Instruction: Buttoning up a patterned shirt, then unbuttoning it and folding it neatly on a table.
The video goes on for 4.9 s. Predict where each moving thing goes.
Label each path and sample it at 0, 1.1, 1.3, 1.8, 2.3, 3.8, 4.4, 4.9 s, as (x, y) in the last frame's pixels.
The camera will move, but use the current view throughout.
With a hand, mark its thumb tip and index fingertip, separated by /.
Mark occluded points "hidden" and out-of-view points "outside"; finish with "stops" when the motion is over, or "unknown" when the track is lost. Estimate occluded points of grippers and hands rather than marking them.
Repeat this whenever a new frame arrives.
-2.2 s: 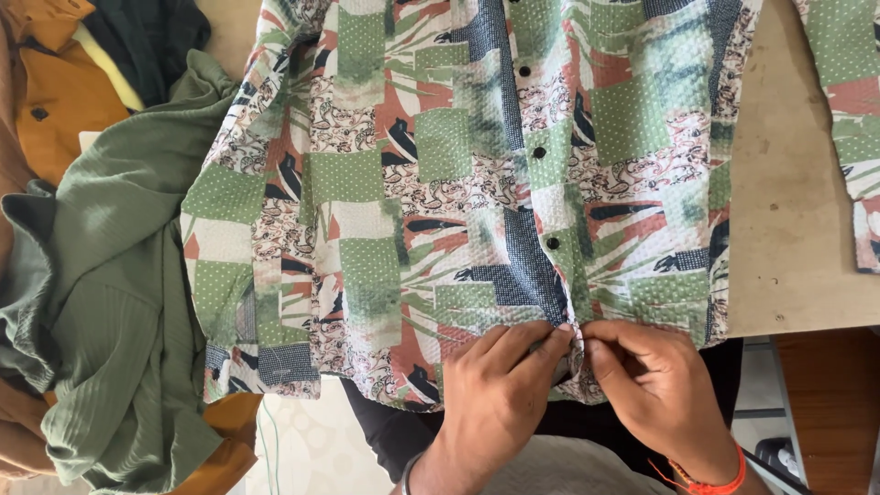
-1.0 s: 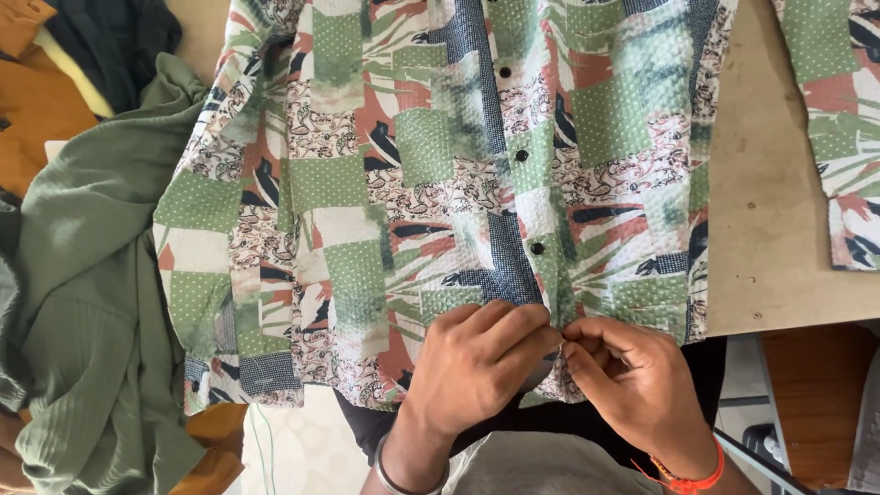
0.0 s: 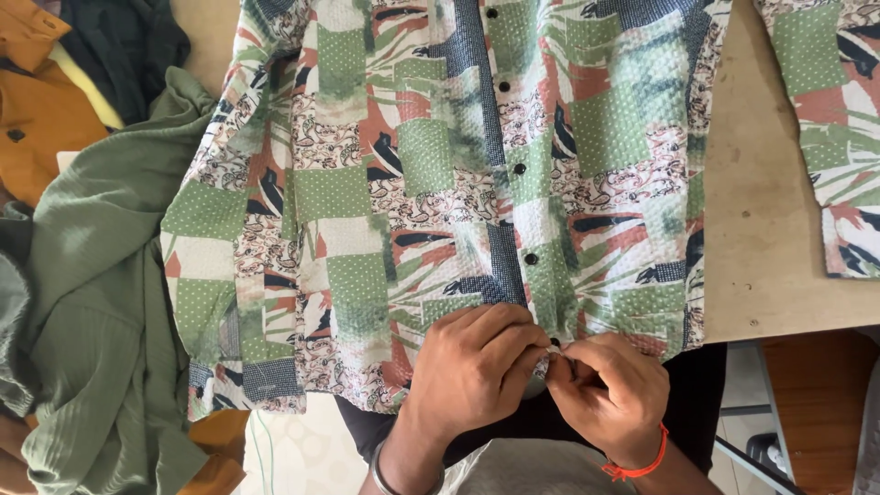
green patchwork patterned shirt: (495, 159) (501, 157) (502, 161) (502, 159) (497, 162) (555, 123) (619, 93) (602, 167)
left hand: (541, 352)/(537, 340) (544, 354)/(542, 339) (541, 352)/(552, 331) (536, 357)/(564, 336) (544, 363)/(553, 348) (323, 271)/(269, 218) (277, 131)/(242, 102) (173, 273)/(192, 229)
right hand: (557, 350)/(570, 343) (565, 341)/(572, 337) (565, 343)/(572, 341) (566, 359)/(577, 350) (563, 367)/(571, 360) (693, 367)/(690, 349) (566, 376)/(553, 340) (647, 370)/(627, 362)

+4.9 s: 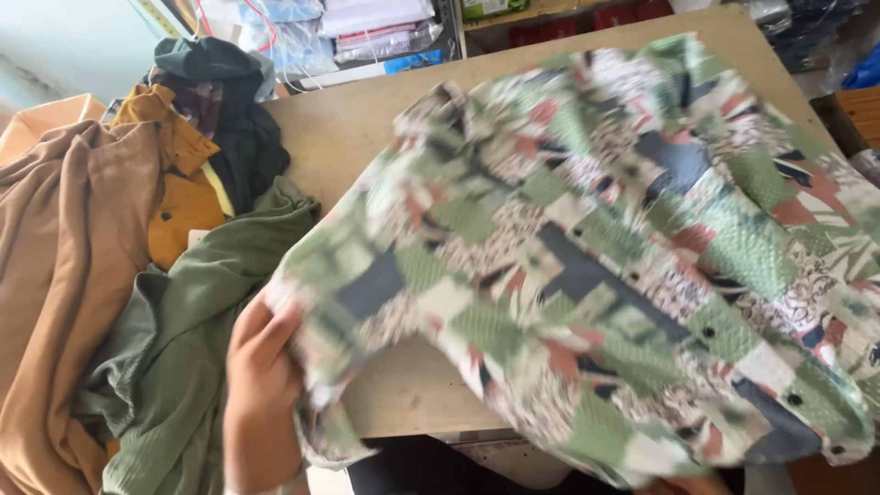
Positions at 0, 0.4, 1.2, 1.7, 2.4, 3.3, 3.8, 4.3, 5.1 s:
green patchwork patterned shirt: (605, 268) (606, 436) (591, 237) (581, 239) (583, 232) hidden hidden hidden (562, 272)
left hand: (303, 306)/(318, 278) (218, 320)/(250, 294) (374, 315)/(342, 258) (379, 320)/(349, 283) (406, 344)/(371, 287) unknown
right hand: (655, 464)/(636, 456) (723, 478)/(718, 465) (699, 322)/(721, 268) (710, 333)/(741, 285) (697, 328)/(728, 287) (711, 324)/(748, 283) (700, 337)/(735, 292) (705, 327)/(740, 288) (712, 348)/(742, 299)

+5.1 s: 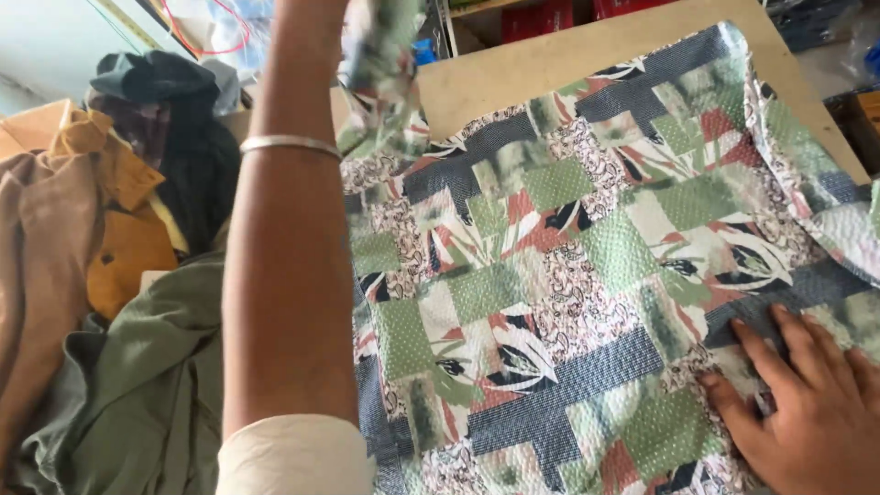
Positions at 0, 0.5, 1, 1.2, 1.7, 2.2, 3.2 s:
green patchwork patterned shirt: (557, 282) (556, 298) (531, 299) (533, 289) (544, 284) (555, 303) (551, 305)
left hand: (404, 60)/(397, 44) (367, 312)/(334, 261) (333, 266)/(313, 234) (353, 263)/(324, 226) (358, 231)/(320, 200) (348, 229)/(322, 195) (368, 267)/(330, 227)
right hand: (712, 380)/(750, 328) (714, 391)/(751, 337) (705, 409)/(744, 361) (682, 274)/(712, 219) (739, 200)/(752, 172) (768, 234)/(751, 218) (679, 269)/(705, 215)

